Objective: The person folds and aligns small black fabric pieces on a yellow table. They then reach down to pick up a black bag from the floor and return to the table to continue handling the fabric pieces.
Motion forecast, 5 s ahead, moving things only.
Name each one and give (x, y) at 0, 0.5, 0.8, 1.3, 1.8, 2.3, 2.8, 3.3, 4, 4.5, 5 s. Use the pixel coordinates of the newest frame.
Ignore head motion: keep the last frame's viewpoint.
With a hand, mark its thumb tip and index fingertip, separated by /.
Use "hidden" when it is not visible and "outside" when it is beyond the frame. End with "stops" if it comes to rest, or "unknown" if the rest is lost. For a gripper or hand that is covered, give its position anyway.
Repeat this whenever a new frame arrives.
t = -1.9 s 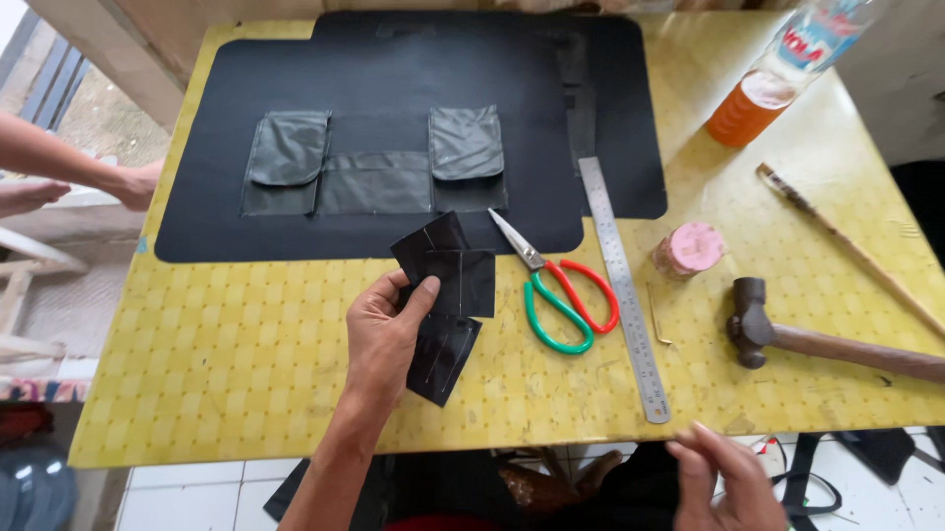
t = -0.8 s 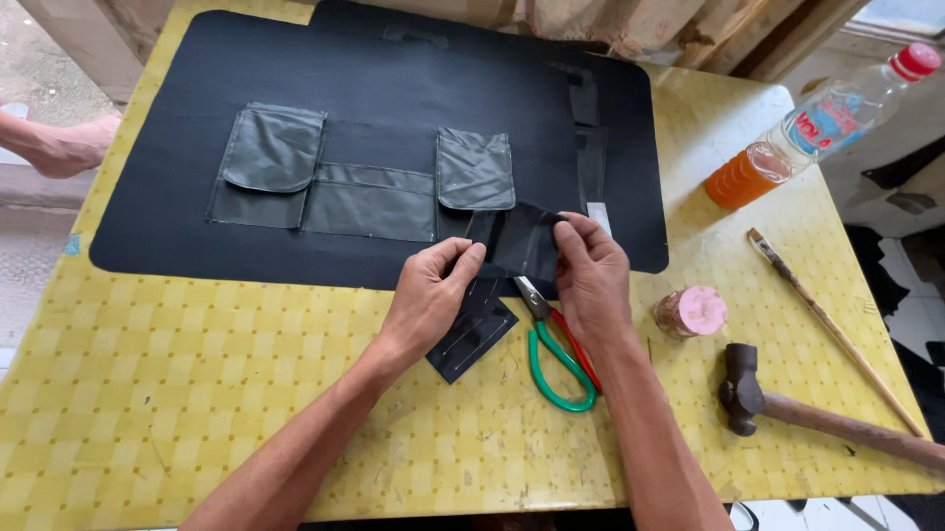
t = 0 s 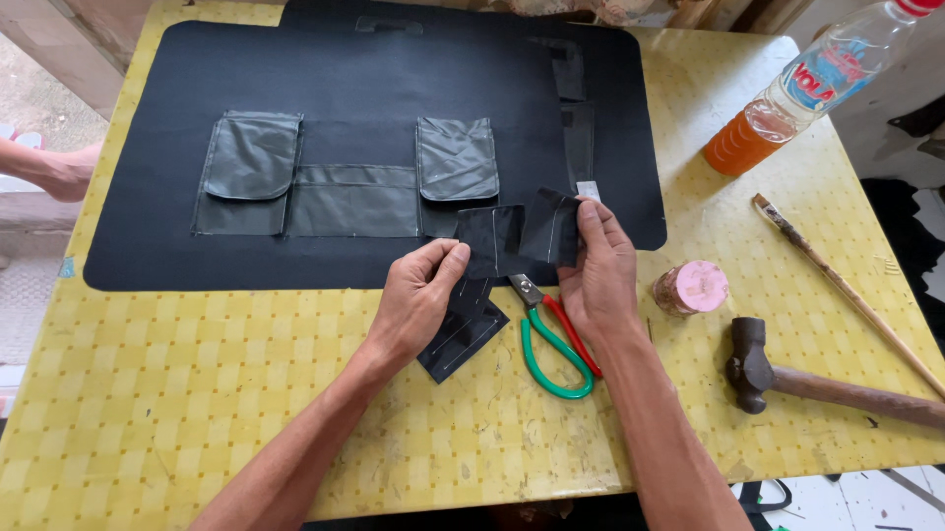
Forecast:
black fabric square with white line: (551, 227) (540, 233) (548, 230) (549, 232) (549, 230) (552, 225) (566, 227) (562, 205) (557, 203) stops
right hand: (587, 215)/(581, 209) (576, 223)/(573, 208) (582, 220)/(577, 206) (584, 221)/(579, 207) (583, 220)/(581, 205) (586, 221)/(585, 204) (602, 220)/(605, 202) (589, 225)/(597, 201) (581, 228)/(590, 203) stops

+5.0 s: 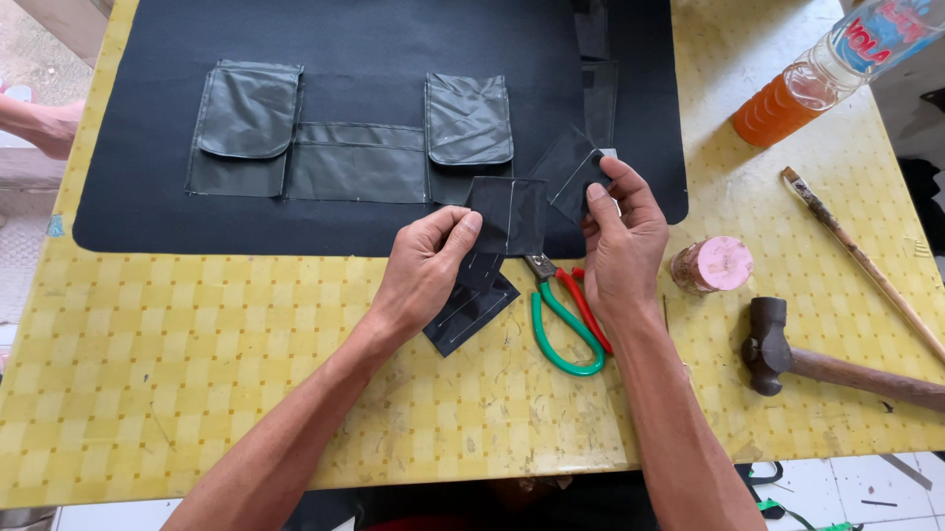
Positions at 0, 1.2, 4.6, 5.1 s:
bunch of small black fabric pieces: (481, 265) (465, 257) (295, 322) (347, 326)
black fabric square with white line: (571, 171) (532, 194) (309, 346) (363, 344)
left hand: (469, 225)/(491, 241) (458, 269)/(474, 209) (294, 337)/(275, 344) (339, 337)/(337, 351)
right hand: (594, 198)/(606, 170) (564, 206)/(588, 172) unknown

